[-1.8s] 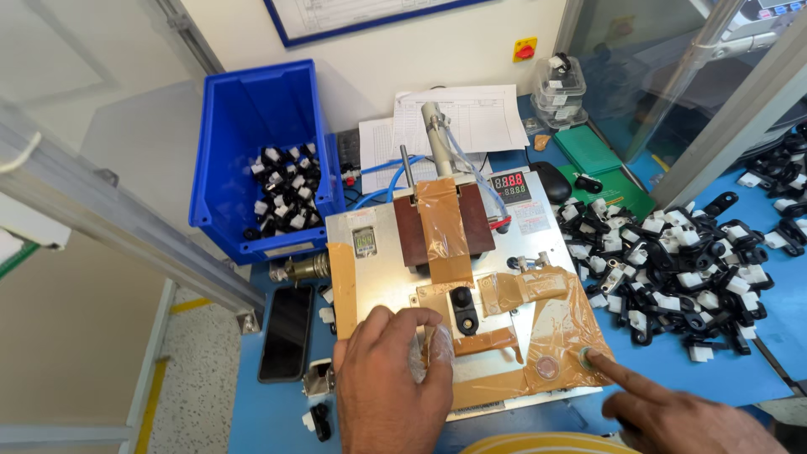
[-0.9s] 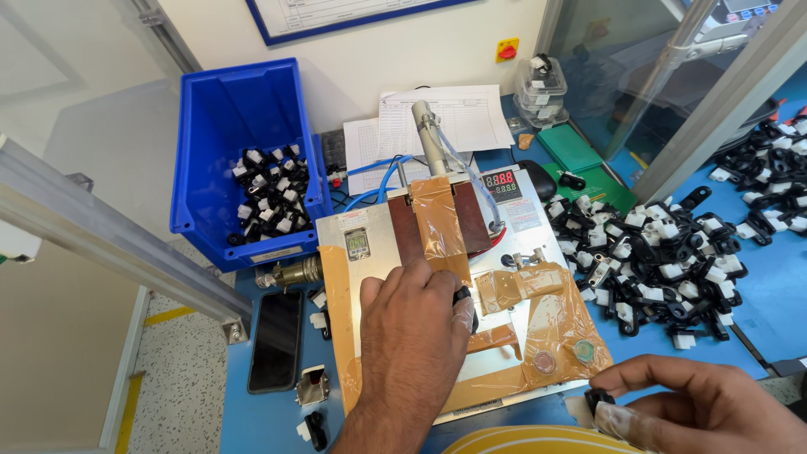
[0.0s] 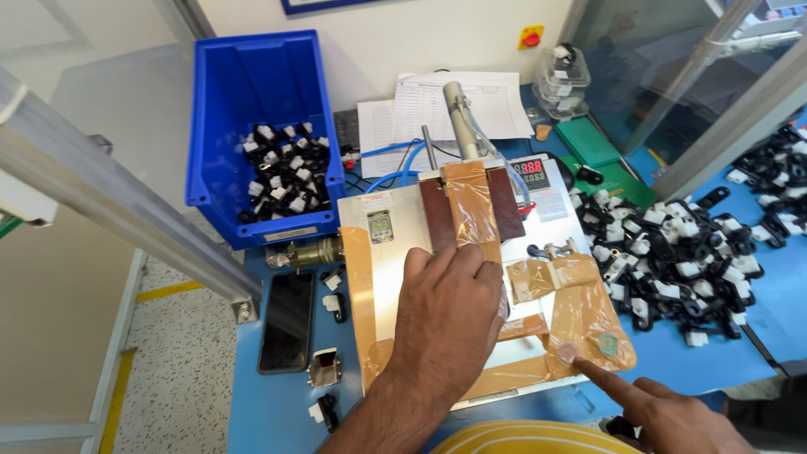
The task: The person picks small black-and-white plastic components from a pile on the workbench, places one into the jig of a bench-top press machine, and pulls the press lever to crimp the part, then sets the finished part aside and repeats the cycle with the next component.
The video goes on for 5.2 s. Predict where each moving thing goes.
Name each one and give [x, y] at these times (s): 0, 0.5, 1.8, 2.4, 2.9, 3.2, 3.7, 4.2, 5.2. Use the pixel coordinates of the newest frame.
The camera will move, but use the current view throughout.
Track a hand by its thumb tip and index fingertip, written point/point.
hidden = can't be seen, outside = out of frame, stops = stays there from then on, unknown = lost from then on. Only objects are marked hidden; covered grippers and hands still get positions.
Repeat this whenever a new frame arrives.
black-and-white plastic component: [454, 262] [304, 132] hidden hidden hidden hidden hidden hidden hidden
black-and-white plastic component: [620, 430] [610, 413] [503, 302] [496, 300] stops
left hand: [495, 306]/[487, 286] [331, 111]/[316, 101] [404, 394]/[370, 390] [397, 377]/[356, 375] [386, 360]/[352, 351] [384, 361]/[348, 353] [400, 334]/[360, 318] [419, 338]/[376, 318] [483, 291]/[436, 265]
right hand: [621, 430]/[579, 355] [594, 417]/[578, 349] [507, 297]/[525, 284] [493, 292]/[500, 272] [484, 287]/[500, 271] [583, 382]/[613, 340] outside/[612, 410] [616, 425]/[604, 417] [640, 365]/[646, 348]

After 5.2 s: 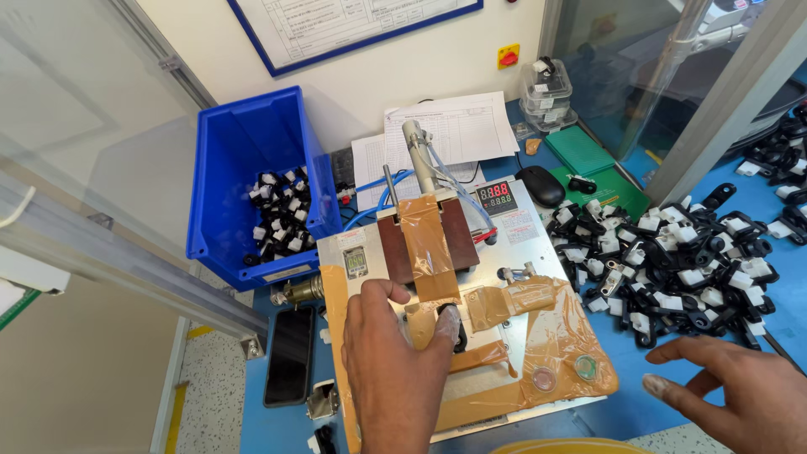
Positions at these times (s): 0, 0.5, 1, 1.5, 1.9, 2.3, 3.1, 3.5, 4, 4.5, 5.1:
black-and-white plastic component: [456, 329] [456, 329] [456, 329] [456, 329] [456, 329] [456, 329] [456, 329] [455, 324] [400, 362] [347, 399] hidden
black-and-white plastic component: hidden hidden hidden [612, 296] [641, 291] [660, 239] [640, 359] [628, 433] [577, 391] [462, 329] [553, 404]
left hand: [449, 320]/[400, 297] [449, 313]/[394, 301] [447, 317]/[405, 306] [446, 318]/[403, 302] [448, 317]/[408, 297] [452, 316]/[412, 292] [436, 353]/[414, 331] [457, 331]/[444, 304] [466, 320]/[456, 311] [348, 388]/[333, 371] [264, 203]/[235, 191]
right hand: [648, 384]/[658, 364] [678, 396]/[693, 380] [594, 319]/[592, 293] [608, 308]/[606, 287] [649, 292]/[641, 276] [682, 247]/[667, 238] [646, 444]/[636, 434] [636, 401]/[636, 401] [594, 386]/[596, 366] [475, 321]/[485, 304] [557, 401]/[576, 342]

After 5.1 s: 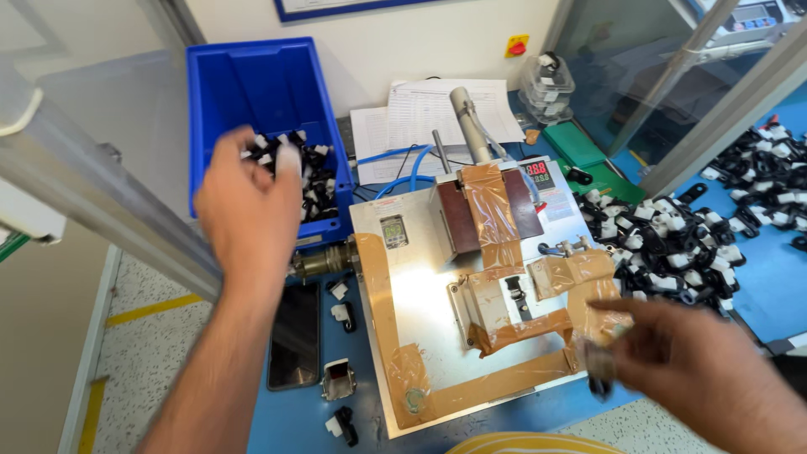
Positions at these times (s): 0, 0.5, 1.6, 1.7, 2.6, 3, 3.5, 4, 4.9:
black-and-white plastic component: [596, 370] hidden [518, 300] stops
left hand: [297, 158]/[260, 142] [419, 404]/[380, 394] [411, 407]/[373, 393] [408, 406]/[370, 391] [399, 369]/[363, 371] [402, 354]/[371, 356] [423, 339]/[389, 341] [433, 343]/[401, 341] [495, 290]/[448, 279]
right hand: [595, 367]/[603, 315] [622, 439]/[591, 346] [511, 291]/[516, 270] [507, 290]/[515, 270] [605, 394]/[636, 333] [602, 431]/[619, 396] [619, 405]/[610, 401] [627, 402]/[611, 396] [638, 358]/[644, 348]

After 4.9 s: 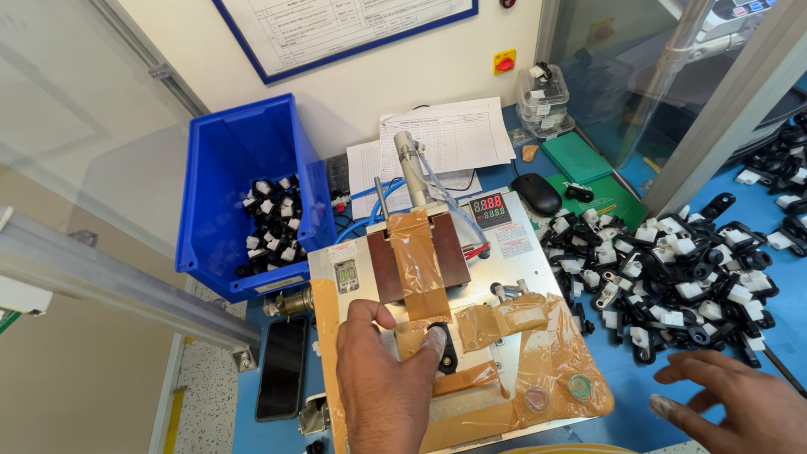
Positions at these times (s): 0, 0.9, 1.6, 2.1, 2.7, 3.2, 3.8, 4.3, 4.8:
black-and-white plastic component: [445, 349] [445, 349] [445, 349] [445, 349] [447, 338] [347, 345] hidden hidden hidden
black-and-white plastic component: hidden [592, 314] [660, 388] [635, 444] [609, 442] [457, 356] [443, 347] stops
left hand: [441, 334]/[389, 324] [440, 335]/[393, 327] [441, 340]/[415, 317] [449, 346]/[432, 313] [451, 350]/[435, 316] [340, 347]/[321, 331] [195, 153]/[142, 157] [356, 352]/[317, 324] [418, 344]/[382, 307]
right hand: [652, 401]/[667, 387] [591, 330]/[572, 296] [656, 377]/[645, 362] outside/[614, 432] [640, 453]/[633, 424] [465, 348]/[477, 323] [495, 358]/[529, 347] outside/[614, 436] outside

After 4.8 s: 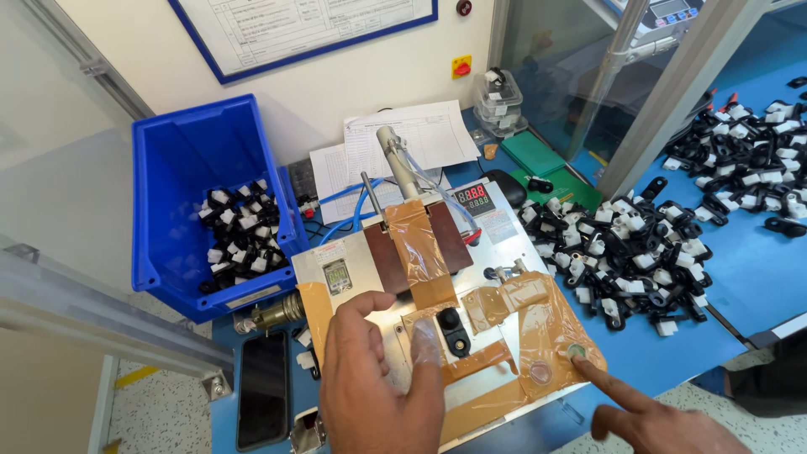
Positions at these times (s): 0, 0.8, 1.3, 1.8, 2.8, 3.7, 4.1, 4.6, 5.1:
black-and-white plastic component: [453, 332] [453, 332] [453, 332] [453, 332] [453, 332] [453, 332] [453, 326] [403, 370] [353, 415]
black-and-white plastic component: hidden hidden hidden [606, 309] [627, 290] [615, 403] [597, 421] [548, 367] [455, 334]
left hand: [429, 332]/[387, 300] [447, 340]/[400, 301] [445, 326]/[384, 303] [448, 323]/[384, 308] [445, 328]/[391, 305] [439, 348]/[405, 335] [459, 337]/[441, 307] [456, 318]/[448, 302] [350, 415]/[328, 398]
right hand: [615, 446]/[614, 436] [631, 413]/[602, 409] [629, 376]/[630, 356] [593, 329]/[593, 310] [658, 304]/[620, 274] [600, 419]/[584, 395] [608, 421]/[595, 390] [576, 362]/[569, 341] [446, 322]/[456, 306]

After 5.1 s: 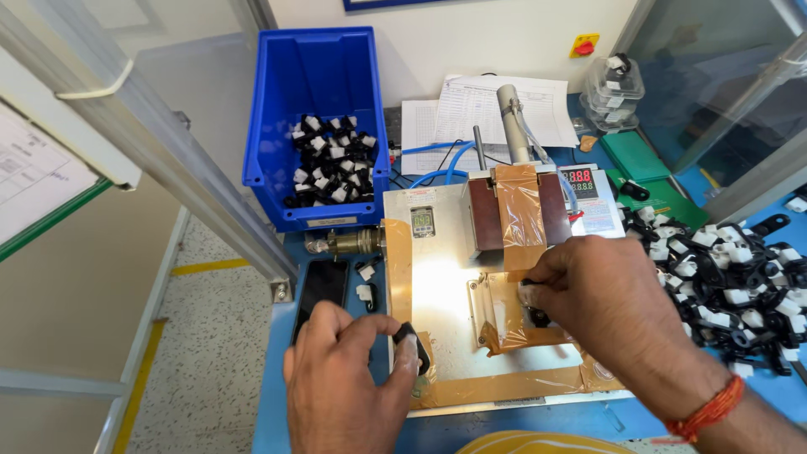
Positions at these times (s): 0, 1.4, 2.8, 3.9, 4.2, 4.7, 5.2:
black-and-white plastic component: hidden hidden [650, 298] [662, 294] [647, 407] stops
left hand: [410, 349]/[392, 328] [526, 302]/[498, 257] [522, 291]/[470, 259] [514, 298]/[482, 270] [530, 303]/[504, 271] [523, 318]/[502, 279] [537, 305]/[519, 278]
right hand: [522, 292]/[535, 280] [644, 450]/[638, 442] [638, 310]/[642, 296] [678, 307]/[665, 280] [628, 416]/[614, 386] [656, 445]/[652, 433] [664, 403]/[648, 376]

